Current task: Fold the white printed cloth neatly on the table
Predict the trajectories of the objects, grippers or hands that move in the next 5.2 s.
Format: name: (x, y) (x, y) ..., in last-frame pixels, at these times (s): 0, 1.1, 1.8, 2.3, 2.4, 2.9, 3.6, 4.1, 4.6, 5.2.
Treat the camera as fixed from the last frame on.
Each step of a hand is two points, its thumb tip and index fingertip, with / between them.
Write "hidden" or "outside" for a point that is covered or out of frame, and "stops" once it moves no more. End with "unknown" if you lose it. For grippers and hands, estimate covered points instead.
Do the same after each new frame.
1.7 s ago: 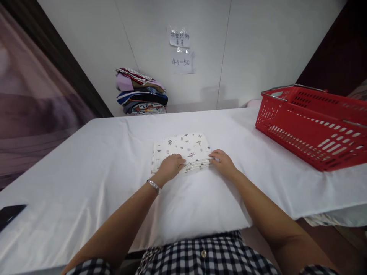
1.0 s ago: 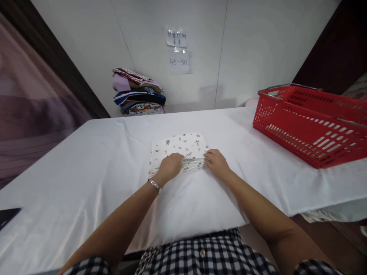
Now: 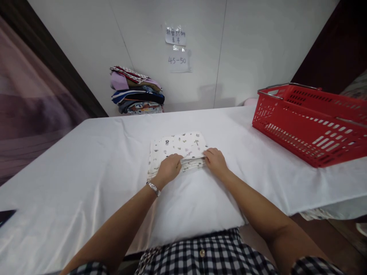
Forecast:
white printed cloth: (178, 150) (180, 151) (179, 152) (179, 151) (179, 152) (180, 151) (179, 153) (176, 153) (179, 155) (177, 158)
left hand: (179, 162)/(183, 160) (184, 166)/(185, 166) (184, 165)/(184, 166) (183, 166)/(183, 168) (184, 167)/(183, 167) (183, 168)/(184, 167) (178, 171)/(179, 168) (176, 171)/(179, 171) (160, 171)/(158, 178) (153, 174)/(156, 176)
right hand: (206, 157)/(203, 156) (212, 163)/(206, 161) (211, 162)/(207, 158) (213, 162)/(210, 162) (213, 163)/(211, 163) (214, 164)/(212, 164) (213, 164)/(210, 164) (192, 166)/(188, 156) (190, 175)/(184, 164) (191, 175)/(185, 165)

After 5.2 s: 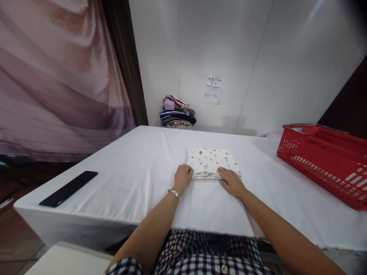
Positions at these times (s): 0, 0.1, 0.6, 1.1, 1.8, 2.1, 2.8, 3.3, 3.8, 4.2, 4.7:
left hand: (191, 170)/(193, 173) (189, 169)/(191, 171) (192, 158)/(188, 159) (190, 159)/(187, 160) (190, 158)/(188, 163) (189, 157)/(188, 163) (190, 158)/(188, 160) (209, 173)/(208, 172) stops
right hand: (221, 181)/(216, 171) (221, 181)/(216, 171) (221, 181)/(216, 171) (221, 180)/(216, 171) (220, 180)/(216, 170) (217, 162)/(214, 163) (223, 159)/(223, 156) (223, 173)/(219, 171) stops

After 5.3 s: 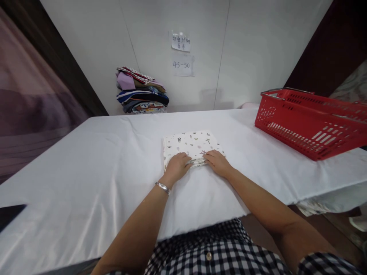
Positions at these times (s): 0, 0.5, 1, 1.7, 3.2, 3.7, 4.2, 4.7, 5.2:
left hand: (191, 164)/(191, 162) (191, 165)/(191, 165) (191, 161)/(191, 165) (193, 159)/(188, 168) (179, 156)/(173, 150) (179, 146)/(171, 140) (178, 147)/(168, 142) (177, 148)/(168, 142) (172, 147)/(163, 147)
right hand: (206, 161)/(201, 158) (207, 162)/(201, 160) (206, 161)/(201, 158) (205, 161)/(200, 159) (203, 146)/(202, 141) (203, 148)/(204, 142) (200, 141)/(201, 135) (201, 141)/(202, 136) (215, 149)/(218, 141)

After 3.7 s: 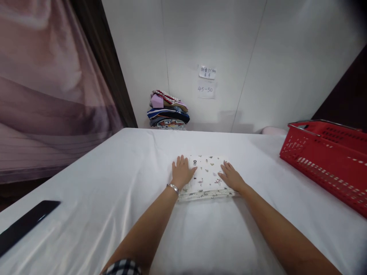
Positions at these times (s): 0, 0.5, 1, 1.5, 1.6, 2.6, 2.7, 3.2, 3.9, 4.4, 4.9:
white printed cloth: (206, 175) (206, 175) (206, 176) (208, 176) (209, 177) (208, 179) (210, 180) (211, 183) (212, 177) stops
left hand: (196, 169)/(188, 161) (194, 170)/(185, 162) (193, 170)/(185, 162) (188, 168)/(179, 167) (189, 169)/(180, 166) (190, 166)/(183, 161) (191, 163)/(184, 157) (179, 164)/(176, 169) (181, 173)/(181, 175) (181, 174)/(182, 171) (181, 169)/(183, 175)
right hand: (219, 174)/(220, 167) (217, 166)/(218, 159) (218, 166)/(219, 160) (232, 178)/(236, 169) (233, 180)/(239, 170) (226, 170)/(226, 163) (227, 175)/(229, 171) (227, 178)/(229, 176) (187, 177)/(188, 175) (190, 174)/(188, 177) (188, 175)/(187, 178)

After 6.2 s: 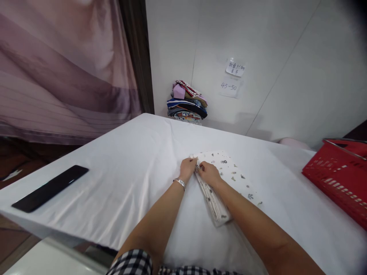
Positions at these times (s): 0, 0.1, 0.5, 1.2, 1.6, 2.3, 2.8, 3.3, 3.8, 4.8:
white printed cloth: (226, 177) (226, 177) (226, 177) (225, 178) (224, 177) (223, 179) (224, 180) (221, 181) (220, 182) (222, 185)
left hand: (197, 158)/(197, 165) (197, 158)/(197, 164) (193, 160)/(194, 162) (197, 159)/(194, 161) (193, 160)/(192, 162) (194, 160)/(193, 163) (212, 175)/(211, 168) (212, 181)/(211, 171) (203, 173)/(199, 164) (202, 167)/(196, 160)
right hand: (199, 169)/(199, 168) (200, 169)/(199, 168) (200, 170)/(198, 169) (200, 170)/(199, 169) (199, 174)/(196, 171) (214, 215)/(206, 203) (215, 221)/(207, 209) (228, 191)/(226, 180) (238, 177)/(242, 169) unknown

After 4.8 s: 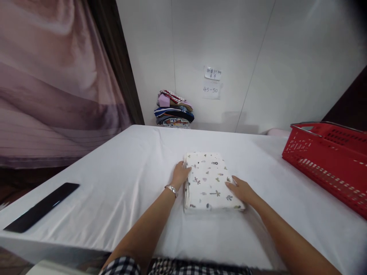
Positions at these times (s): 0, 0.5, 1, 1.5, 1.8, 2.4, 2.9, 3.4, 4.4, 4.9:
white printed cloth: (210, 180) (210, 180) (210, 181) (210, 181) (210, 182) (209, 181) (209, 181) (210, 181) (215, 171) (216, 169)
left hand: (189, 167)/(184, 161) (190, 156)/(186, 160) (188, 157)/(186, 159) (189, 156)/(185, 158) (189, 156)/(186, 158) (187, 155)/(184, 158) (190, 163)/(184, 160) (193, 173)/(182, 165) (199, 167)/(196, 169) (198, 168)/(193, 166)

